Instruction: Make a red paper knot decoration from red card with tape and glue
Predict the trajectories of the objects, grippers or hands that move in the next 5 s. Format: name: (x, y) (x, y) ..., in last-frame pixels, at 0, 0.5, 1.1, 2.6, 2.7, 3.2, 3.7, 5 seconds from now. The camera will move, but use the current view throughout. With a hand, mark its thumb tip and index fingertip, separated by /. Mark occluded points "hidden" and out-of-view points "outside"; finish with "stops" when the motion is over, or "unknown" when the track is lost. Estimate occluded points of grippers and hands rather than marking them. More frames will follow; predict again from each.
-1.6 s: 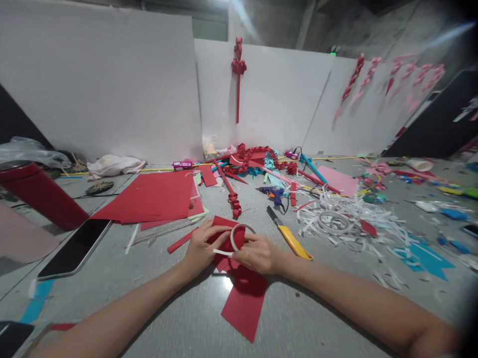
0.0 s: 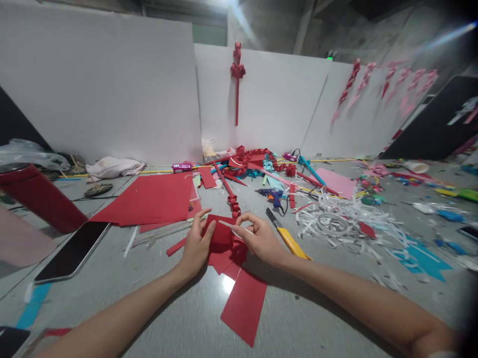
small red card piece: (221, 232) (223, 236) (224, 238) (224, 239) (224, 238) (225, 243) (222, 236) (223, 233)
left hand: (216, 222)/(212, 211) (218, 224)/(221, 227) (218, 225)/(224, 227) (219, 227)/(224, 230) (219, 227)/(224, 231) (224, 229)/(227, 230) (214, 222)/(217, 228) (210, 219)/(212, 225)
right hand: (234, 227)/(237, 230) (233, 224)/(236, 231) (234, 223)/(236, 229) (233, 223)/(235, 229) (232, 223)/(235, 229) (231, 225)/(234, 232) (233, 224)/(231, 222) (239, 219)/(233, 218)

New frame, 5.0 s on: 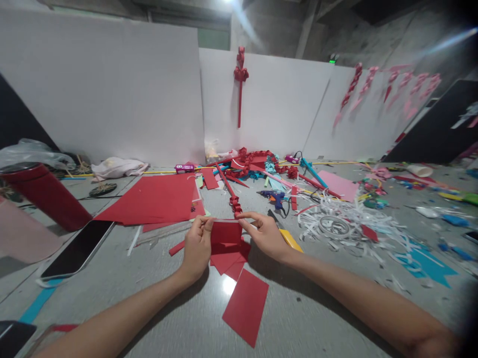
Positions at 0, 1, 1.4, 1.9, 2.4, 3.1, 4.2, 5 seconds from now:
small red card piece: (226, 234) (227, 250) (234, 251) (257, 259) (261, 264) (261, 271) (255, 256) (254, 259)
thin white tape roll: hidden hidden (256, 236) (285, 235) (287, 235) (292, 233) hidden hidden
yellow utility knife: (289, 238) (289, 238) (289, 238) (289, 238) (289, 238) (285, 232) (280, 239) (277, 240)
left hand: (213, 219)/(214, 226) (230, 233)/(229, 242) (238, 232)/(232, 244) (263, 240)/(258, 249) (268, 244)/(267, 241) (262, 243)/(253, 257) (248, 234)/(245, 246) (250, 235)/(249, 247)
right hand: (241, 220)/(236, 219) (236, 233)/(231, 236) (252, 229)/(247, 226) (280, 230)/(276, 236) (283, 232)/(278, 238) (286, 229)/(280, 225) (284, 244)/(271, 237) (283, 245)/(270, 237)

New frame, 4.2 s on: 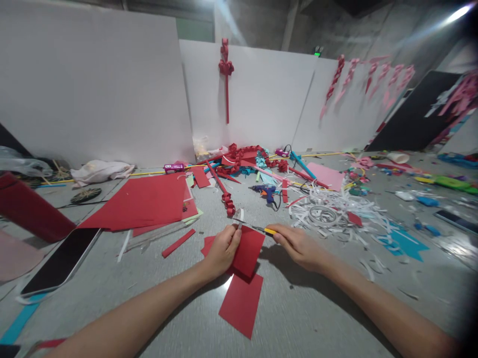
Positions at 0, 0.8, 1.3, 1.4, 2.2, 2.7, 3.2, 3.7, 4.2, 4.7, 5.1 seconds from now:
small red card piece: (248, 251) (248, 254) (247, 253) (247, 253) (248, 252) (242, 243) (253, 267) (255, 271) (239, 235) (236, 235) (239, 240)
thin white tape roll: hidden hidden hidden hidden hidden hidden hidden hidden (259, 237) (261, 223) (264, 221)
yellow utility knife: (270, 232) (268, 233) (267, 231) (267, 231) (265, 230) (282, 217) (277, 228) (277, 231) (284, 223) (274, 225) (276, 214)
left hand: (240, 229)/(238, 242) (242, 231)/(242, 242) (240, 230)/(237, 243) (241, 231)/(238, 243) (241, 229)/(239, 243) (234, 224)/(233, 237) (253, 246)/(248, 258) (257, 249)/(256, 265) (230, 219)/(233, 234) (230, 218)/(230, 221) (235, 220)/(235, 228)
right hand: (275, 236)/(263, 230) (274, 238)/(262, 231) (273, 238)/(261, 229) (273, 238)/(260, 229) (273, 237)/(261, 229) (288, 222)/(278, 218) (266, 233)/(259, 224) (265, 239)/(266, 238) (273, 227)/(274, 229) (270, 228)/(267, 220) (278, 219)/(274, 211)

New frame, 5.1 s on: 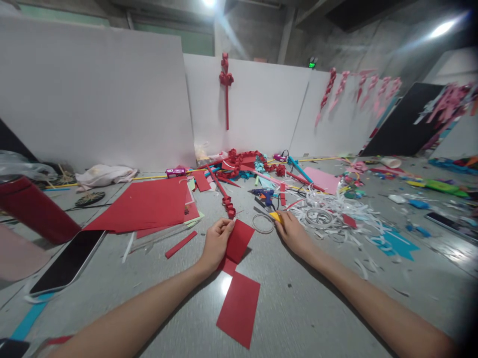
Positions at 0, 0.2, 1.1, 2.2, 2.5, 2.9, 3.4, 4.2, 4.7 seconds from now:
small red card piece: (240, 241) (239, 241) (239, 227) (240, 231) (239, 233) (240, 234) (240, 235) (239, 236) (238, 232)
yellow utility knife: (274, 216) (271, 217) (279, 224) stops
right hand: (277, 221)/(273, 214) (274, 224)/(270, 215) (249, 212)/(248, 216) (246, 220)/(241, 217) (242, 225)/(237, 224) (240, 226)/(238, 228) (240, 227)/(238, 228) (240, 229)/(237, 228) (244, 224)/(240, 215)

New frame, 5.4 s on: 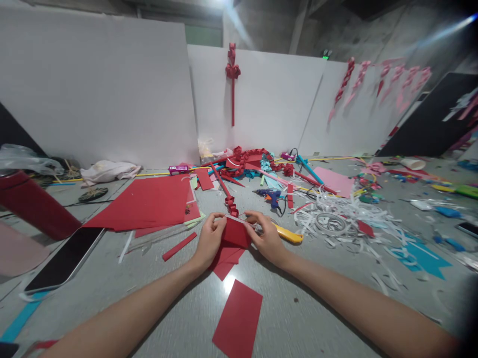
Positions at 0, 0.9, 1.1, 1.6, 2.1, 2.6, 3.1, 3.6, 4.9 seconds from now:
small red card piece: (235, 234) (233, 234) (235, 234) (239, 228) (240, 228) (239, 228) (239, 228) (240, 229) (243, 228)
left hand: (227, 217)/(227, 219) (225, 218)/(227, 226) (225, 218)/(228, 225) (237, 223)/(236, 220) (234, 221)/(234, 225) (235, 222)/(233, 228) (234, 222)/(234, 229) (235, 223)/(234, 229) (241, 227)/(242, 243)
right hand: (247, 225)/(245, 214) (233, 251)/(233, 218) (234, 246)/(234, 221) (243, 228)/(240, 219) (243, 229)/(242, 219) (245, 226)/(244, 219) (246, 225)/(244, 220) (247, 224)/(245, 219) (251, 220)/(249, 215)

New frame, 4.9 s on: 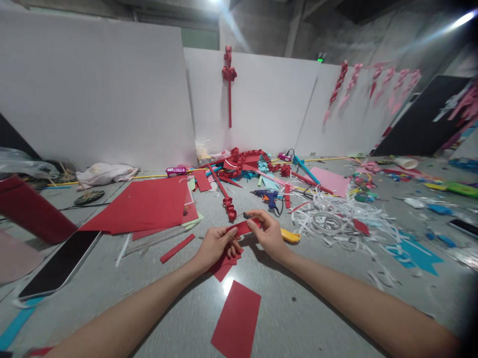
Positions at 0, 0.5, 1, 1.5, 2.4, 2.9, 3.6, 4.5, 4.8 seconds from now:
small red card piece: (241, 229) (241, 228) (240, 220) (243, 221) (240, 221) (239, 227) (237, 236) stops
left hand: (238, 228)/(240, 243) (241, 230)/(241, 243) (235, 224)/(237, 234) (237, 227)/(239, 241) (236, 225)/(241, 238) stops
right hand: (249, 221)/(247, 215) (250, 220)/(248, 215) (249, 220)/(252, 207) (237, 229)/(239, 237) (254, 213)/(251, 230) (247, 219)/(250, 233) (243, 223)/(246, 236) stops

